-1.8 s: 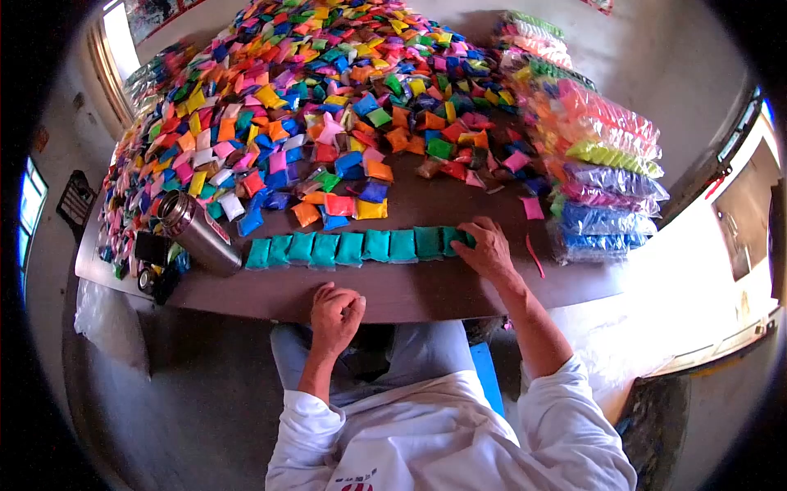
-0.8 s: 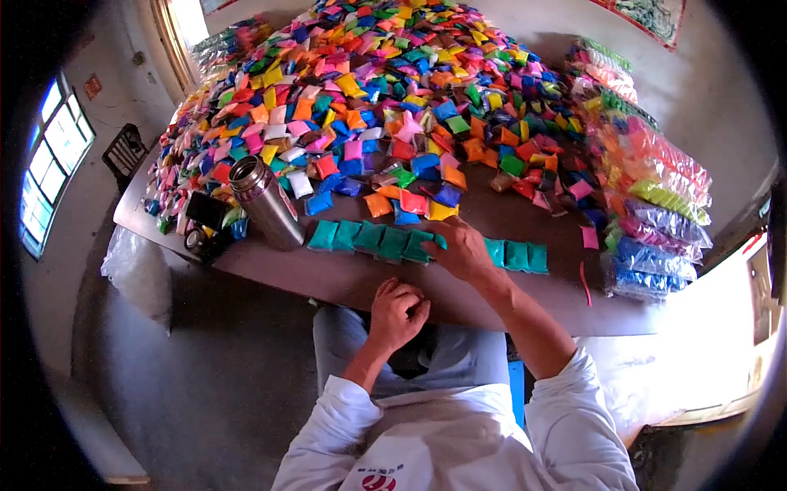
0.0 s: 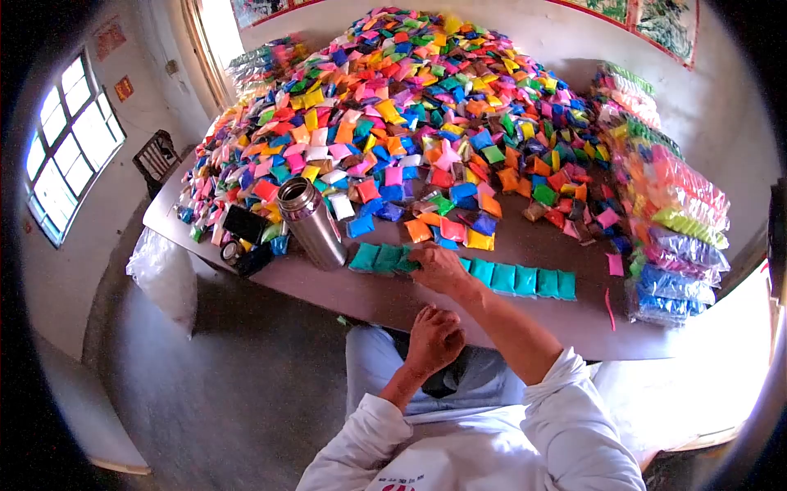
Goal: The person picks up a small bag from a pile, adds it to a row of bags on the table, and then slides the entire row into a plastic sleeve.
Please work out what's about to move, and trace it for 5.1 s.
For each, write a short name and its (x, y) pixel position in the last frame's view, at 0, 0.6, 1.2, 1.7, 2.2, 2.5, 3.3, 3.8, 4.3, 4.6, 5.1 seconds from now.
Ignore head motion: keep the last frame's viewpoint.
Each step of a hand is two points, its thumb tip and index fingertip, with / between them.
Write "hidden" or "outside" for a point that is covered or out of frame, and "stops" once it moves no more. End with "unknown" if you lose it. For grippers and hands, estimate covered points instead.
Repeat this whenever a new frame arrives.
small teal bag: (320, 205) (320, 205) (320, 205) (320, 205) (320, 205) (316, 199) (314, 198) (467, 200) (530, 284) (501, 306) (480, 322)
small teal bag: hidden hidden hidden hidden hidden hidden hidden (460, 189) (514, 225) stops
left hand: (460, 331)/(456, 327) (465, 333)/(465, 316) (464, 330)/(460, 323) (460, 360)/(460, 335) (459, 360)/(464, 343) (463, 359)/(459, 332) (462, 351)/(460, 330) (461, 335)/(457, 334) (466, 328)/(455, 330) (474, 323)/(460, 335) (474, 331)/(463, 333)
right hand: (415, 274)/(411, 259) (380, 272)/(381, 265) (376, 221)/(375, 220) (329, 206)/(327, 199) (317, 197)/(312, 193) (325, 202)/(321, 194) (314, 202)/(316, 192) (472, 204)/(465, 196) (536, 281)/(535, 272) (507, 302)/(501, 299) (478, 322)/(473, 318)

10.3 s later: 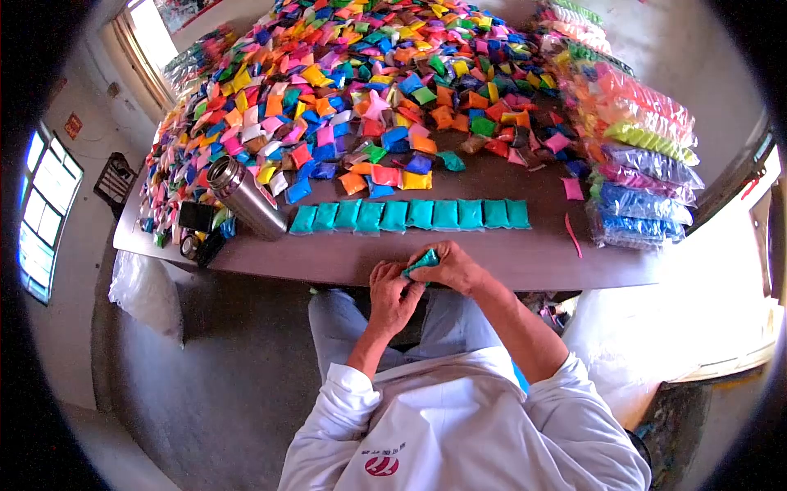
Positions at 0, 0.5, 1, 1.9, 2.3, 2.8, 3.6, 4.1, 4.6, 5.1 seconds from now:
small teal bag: (422, 263) (421, 262) (420, 262) (426, 269) (423, 265) (419, 259) (459, 245) (539, 215) stops
right hand: (412, 275)/(412, 268) (414, 271)/(410, 264) (419, 274)/(417, 265) (424, 269)/(416, 261) (418, 271)/(418, 261) (416, 269)/(418, 266) (456, 244)/(456, 239) (542, 209)/(547, 214) (544, 214)/(549, 203) (495, 187)/(498, 174)

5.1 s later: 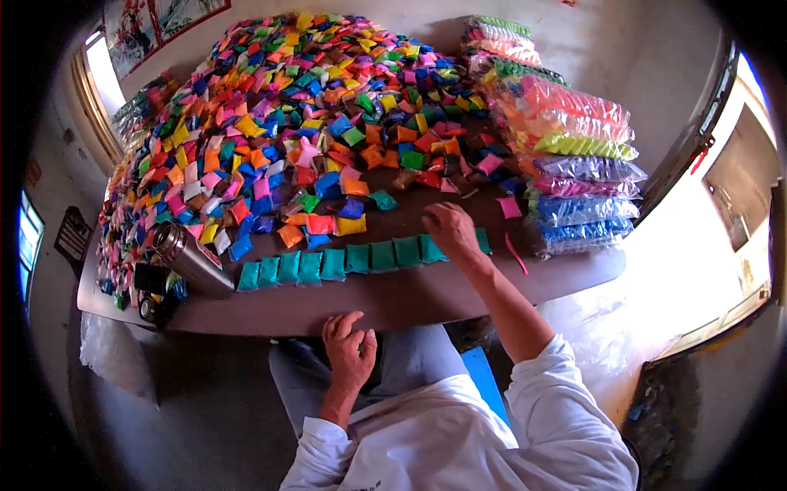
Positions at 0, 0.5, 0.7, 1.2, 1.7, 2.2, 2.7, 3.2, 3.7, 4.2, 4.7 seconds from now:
small teal bag: (384, 199) (382, 188) (397, 216) (370, 317) (376, 323) (371, 320) (367, 315) (368, 314) (364, 315) stops
right hand: (428, 222)/(429, 207) (388, 204)/(393, 183) (413, 212)/(406, 208) (375, 311)/(373, 313) (373, 326)/(374, 323) (363, 321)/(363, 317) (364, 314)/(365, 315) (364, 320)/(365, 325) (361, 315)/(362, 320) (366, 312)/(363, 312) (361, 323)/(363, 319)

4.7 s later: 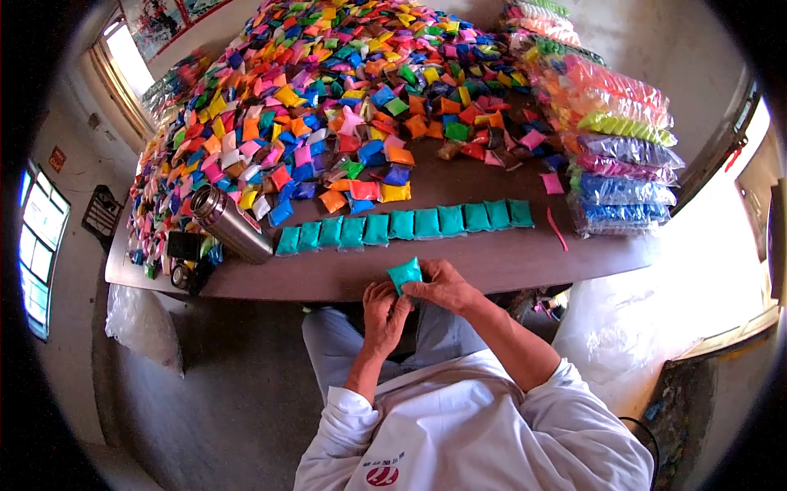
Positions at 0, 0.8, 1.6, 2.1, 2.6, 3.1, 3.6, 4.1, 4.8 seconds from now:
small teal bag: (405, 275) (401, 290) (399, 290) (415, 281) (406, 283) (407, 282) (499, 234) (539, 207) (533, 212)
right hand: (403, 288)/(405, 284) (407, 295)/(401, 275) (407, 284)/(406, 277) (421, 280)/(412, 276) (405, 284)/(403, 281) (402, 282)/(401, 282) (502, 240)/(500, 235) (542, 206)/(550, 196) (523, 216)/(529, 206)

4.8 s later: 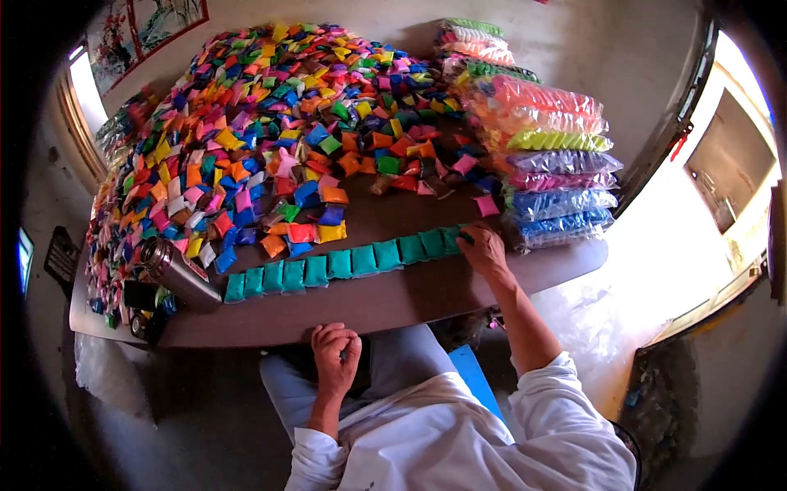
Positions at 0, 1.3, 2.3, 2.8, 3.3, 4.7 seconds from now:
left hand: (359, 339)/(355, 342) (359, 342)/(355, 342) (361, 344)/(355, 339) (362, 347)/(356, 341) (361, 350)/(356, 342) (393, 327)/(384, 336)
right hand: (459, 242)/(464, 231) (372, 257)/(373, 245) (293, 271)/(292, 258) (258, 294)/(247, 277) (263, 322)/(260, 312) (471, 341)/(483, 344)

